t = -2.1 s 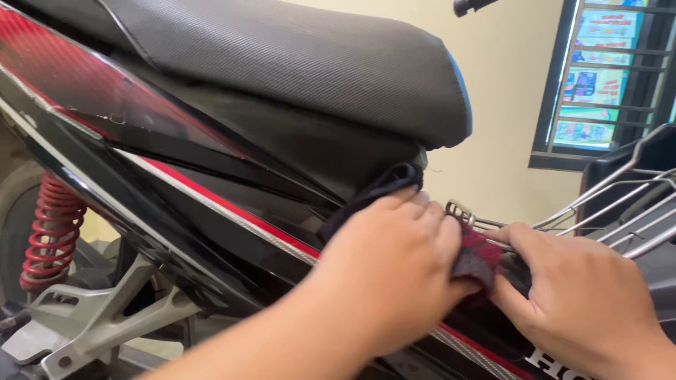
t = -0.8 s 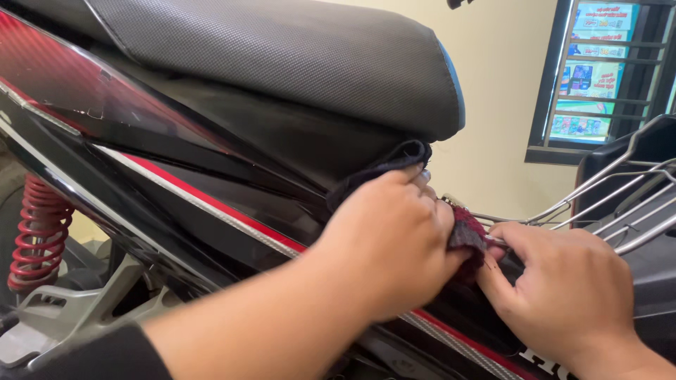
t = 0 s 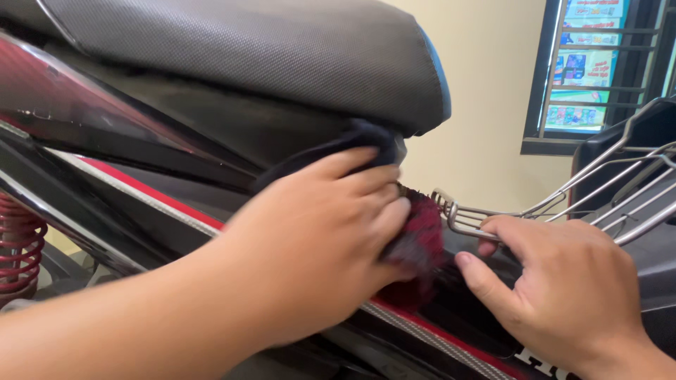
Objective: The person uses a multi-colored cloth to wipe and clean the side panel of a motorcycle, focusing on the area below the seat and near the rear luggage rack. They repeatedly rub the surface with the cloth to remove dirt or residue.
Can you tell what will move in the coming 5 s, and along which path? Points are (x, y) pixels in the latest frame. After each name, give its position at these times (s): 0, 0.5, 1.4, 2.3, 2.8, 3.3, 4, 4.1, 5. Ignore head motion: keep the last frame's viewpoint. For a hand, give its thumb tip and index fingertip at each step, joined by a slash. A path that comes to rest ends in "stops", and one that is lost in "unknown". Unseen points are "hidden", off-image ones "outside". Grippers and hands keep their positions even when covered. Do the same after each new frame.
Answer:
multi-colored knitted cloth: (370, 206) (420, 207) (296, 222) (416, 206) (350, 206) (207, 201) (160, 161) (245, 175) (253, 274)
left hand: (422, 282)/(390, 227) (477, 258)/(447, 258) (302, 301)/(338, 204) (444, 249)/(427, 263) (386, 275)/(407, 200) (165, 260)/(263, 199) (181, 225)/(218, 148) (261, 267)/(288, 166) (332, 293)/(196, 274)
right hand: (467, 263)/(493, 264) (483, 264)/(497, 264) (488, 257)/(497, 267) (484, 258)/(496, 259) (486, 259)/(499, 266) (490, 257)/(496, 265) (490, 258)/(496, 265) stops

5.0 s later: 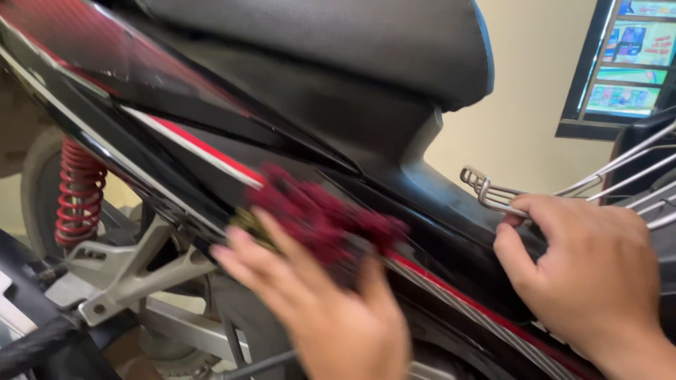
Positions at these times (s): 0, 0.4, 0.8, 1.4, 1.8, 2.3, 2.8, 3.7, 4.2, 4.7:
multi-colored knitted cloth: (306, 227) (368, 221) (164, 101) (286, 138) (373, 186) (429, 191) (422, 194) (422, 195) (423, 194) (381, 186)
left hand: (371, 248)/(261, 223) (404, 278)/(370, 216) (224, 169)/(190, 73) (307, 198)/(341, 139) (416, 255)/(426, 193) (492, 251)/(454, 219) (481, 243)/(453, 216) (483, 271)/(444, 221) (474, 238)/(461, 226) (424, 246)/(424, 217)
right hand: (513, 235)/(514, 234) (509, 236)/(513, 221) (513, 233)/(512, 231) (510, 235)/(510, 227) (505, 238)/(513, 228) (501, 238)/(514, 227) (500, 244)/(517, 223) (509, 246)/(517, 220) (500, 244)/(512, 221) (504, 242)/(512, 221)

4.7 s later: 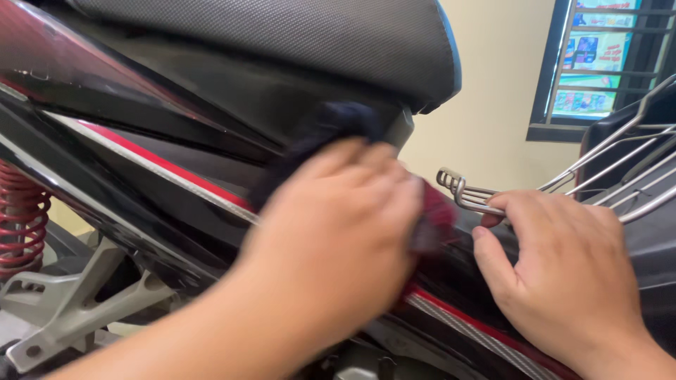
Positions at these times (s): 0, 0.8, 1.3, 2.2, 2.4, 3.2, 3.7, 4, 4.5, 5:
multi-colored knitted cloth: (354, 185) (395, 205) (401, 198) (299, 206) (306, 194) (396, 193) (322, 188) (330, 209) (358, 209) (302, 197)
left hand: (403, 248)/(402, 216) (447, 249)/(421, 231) (451, 237)/(426, 234) (316, 259)/(346, 196) (333, 253)/(363, 182) (446, 229)/(431, 224) (355, 239)/(382, 172) (356, 264)/(369, 219) (467, 271)/(429, 196) (387, 293)/(367, 195)
right hand: (485, 240)/(492, 219) (486, 248)/(494, 215) (478, 246)/(490, 216) (481, 245)/(491, 228) (481, 244)/(490, 227) (485, 251)/(489, 216) (483, 248)/(494, 225) (480, 247)/(486, 222) (487, 254)/(494, 220) (486, 256)/(494, 229)

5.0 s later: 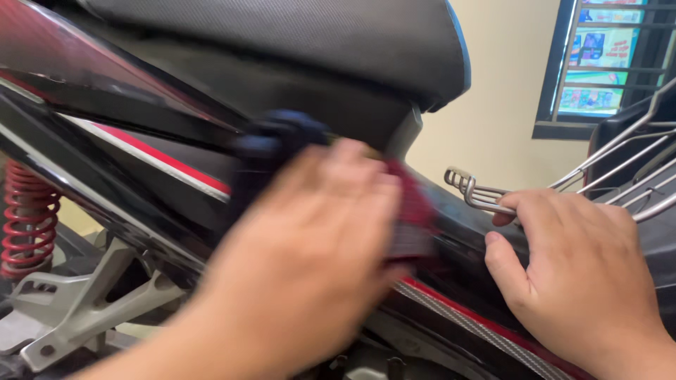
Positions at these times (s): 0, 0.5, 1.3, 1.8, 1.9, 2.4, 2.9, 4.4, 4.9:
multi-colored knitted cloth: (327, 190) (186, 135) (413, 207) (416, 231) (478, 301) (391, 276) (379, 262) (403, 293) hidden
left hand: (407, 279)/(389, 187) (275, 241)/(264, 138) (498, 276)/(471, 215) (338, 212)/(365, 149) (356, 209)/(369, 156) (335, 201)/(338, 189) (327, 189)/(317, 206) (338, 201)/(345, 190) (326, 201)/(338, 189)
right hand: (498, 247)/(505, 222) (498, 243)/(505, 218) (501, 254)/(500, 217) (367, 317)/(375, 209) outside/(417, 290) (372, 349)/(310, 322) (359, 335)/(303, 323) (371, 353)/(341, 327) unknown

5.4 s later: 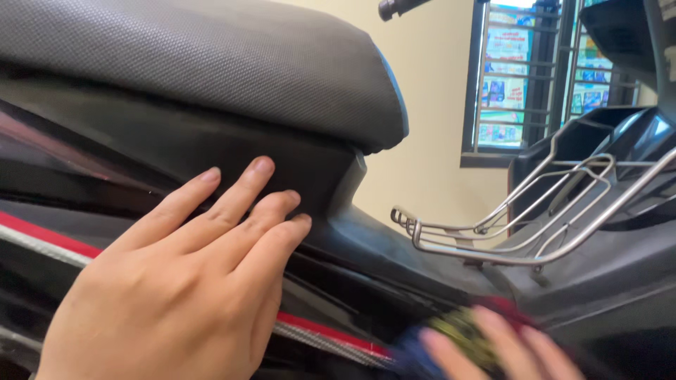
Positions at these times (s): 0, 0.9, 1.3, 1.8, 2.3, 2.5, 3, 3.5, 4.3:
multi-colored knitted cloth: hidden (515, 374) (374, 322) (363, 324) (361, 318) (526, 375) (498, 365) (487, 363) (375, 328)
left hand: (278, 253)/(298, 233) (258, 260)/(286, 241) (259, 260)/(286, 228) (266, 257)/(295, 240) (272, 268)/(304, 235) (281, 263)/(301, 234) (273, 261)/(298, 237) stops

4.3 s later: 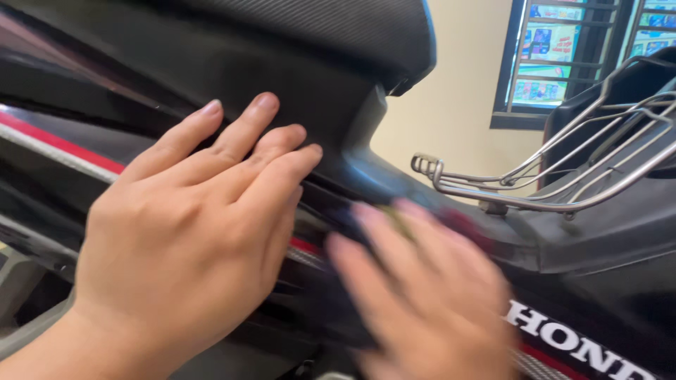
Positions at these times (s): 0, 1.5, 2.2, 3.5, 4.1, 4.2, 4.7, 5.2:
multi-colored knitted cloth: (386, 264) (535, 316) (371, 241) (481, 300) (509, 313) (537, 324) (553, 326) (515, 321)
left hand: (277, 177)/(308, 159) (279, 163)/(311, 162) (280, 168)/(314, 164) (289, 186)/(316, 165) stops
right hand: (364, 347)/(362, 254) (497, 331)/(463, 299) (329, 298)/(350, 213) (461, 342)/(431, 294) (497, 343)/(453, 306) (506, 357)/(469, 318) (518, 342)/(482, 321) (476, 332)/(452, 317)

